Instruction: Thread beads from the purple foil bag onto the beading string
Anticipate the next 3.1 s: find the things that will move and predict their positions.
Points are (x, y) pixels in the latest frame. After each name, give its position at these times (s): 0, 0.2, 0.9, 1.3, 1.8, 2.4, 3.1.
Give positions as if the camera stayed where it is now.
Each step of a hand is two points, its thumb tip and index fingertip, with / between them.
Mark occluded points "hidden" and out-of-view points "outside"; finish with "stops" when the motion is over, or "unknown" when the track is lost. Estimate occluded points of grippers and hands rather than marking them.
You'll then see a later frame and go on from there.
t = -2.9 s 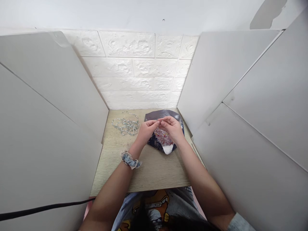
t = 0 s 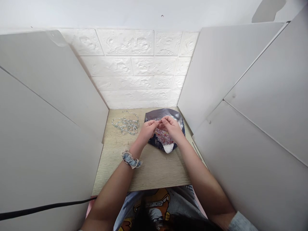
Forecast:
left hand: (160, 121)/(158, 128) (159, 119)/(157, 127) (158, 119)/(159, 121) (158, 119)/(159, 122) (158, 119)/(159, 121) (159, 120)/(160, 122) (160, 122)/(160, 125)

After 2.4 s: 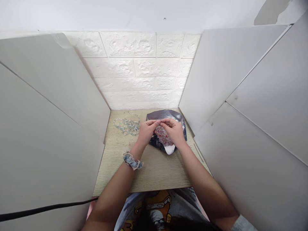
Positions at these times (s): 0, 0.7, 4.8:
right hand: (161, 123)/(160, 122) (162, 124)/(160, 125) (183, 151)/(188, 99)

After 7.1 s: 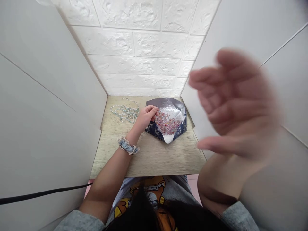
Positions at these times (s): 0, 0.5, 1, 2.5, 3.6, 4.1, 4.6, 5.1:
thin beading string: (157, 109) (155, 109) (157, 110) (158, 111) (160, 111) (160, 111) (162, 111) (162, 112)
left hand: (158, 109)/(158, 112) (156, 109)/(157, 112) (157, 110)/(158, 112) (159, 111)/(158, 114) (161, 110)/(161, 114) (162, 111)/(161, 115) (163, 112)/(163, 117) (163, 114)/(165, 117)
right hand: (185, 140)/(198, 76) (163, 128)/(165, 109) (170, 116)/(166, 119) (166, 116)/(161, 117) (162, 117)/(159, 118) (166, 110)/(164, 112) (164, 112)/(163, 112) (165, 113)/(164, 112)

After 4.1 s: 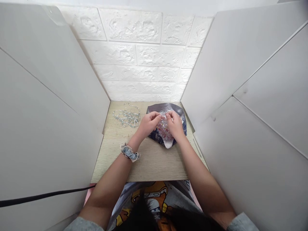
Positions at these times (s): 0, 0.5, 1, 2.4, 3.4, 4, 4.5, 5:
left hand: (162, 116)/(161, 120) (163, 117)/(164, 121) (163, 118)/(165, 122) (161, 119)/(163, 122) (163, 120)/(164, 125) (163, 121)/(163, 126) (156, 111)/(157, 115) (156, 110)/(157, 114)
right hand: (166, 115)/(165, 117) (165, 117)/(163, 117) (165, 118)/(164, 117) (165, 119)/(161, 119) (165, 120)/(163, 120) (166, 120)/(164, 121) (174, 124)/(172, 123) (168, 125)/(162, 121)

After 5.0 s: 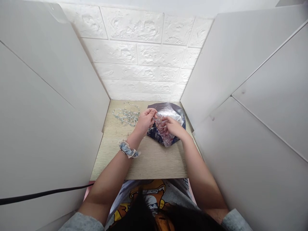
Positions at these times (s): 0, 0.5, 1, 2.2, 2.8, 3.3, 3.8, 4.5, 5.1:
thin beading string: (156, 112) (152, 109) (154, 110) (156, 111) (156, 111) (160, 115) (163, 116) stops
left hand: (156, 110)/(157, 113) (153, 107)/(154, 111) (154, 108)/(156, 112) (156, 110)/(157, 113) (157, 110)/(158, 114) (161, 114)/(162, 117) (165, 117)/(166, 118) stops
right hand: (168, 124)/(162, 121) (173, 125)/(167, 123) (172, 126)/(168, 127) (170, 128)/(166, 130) (168, 125)/(166, 127) (166, 116)/(166, 116) (167, 115)/(166, 116) (165, 117)/(164, 117) (165, 117)/(164, 117)

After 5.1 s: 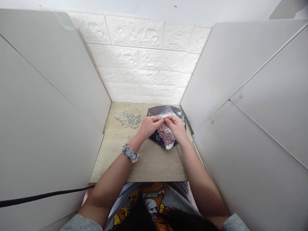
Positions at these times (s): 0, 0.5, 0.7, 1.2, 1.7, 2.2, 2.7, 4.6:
left hand: (165, 121)/(166, 123) (165, 120)/(166, 123) (165, 119)/(165, 124) (166, 118)/(163, 125) (165, 120)/(164, 125) (159, 117)/(161, 120) stops
right hand: (165, 119)/(164, 120) (165, 120)/(163, 121) (165, 121)/(162, 121) (166, 120)/(164, 122) (169, 118)/(167, 119) (167, 128)/(165, 130) (167, 128)/(165, 130) (169, 124)/(163, 122)

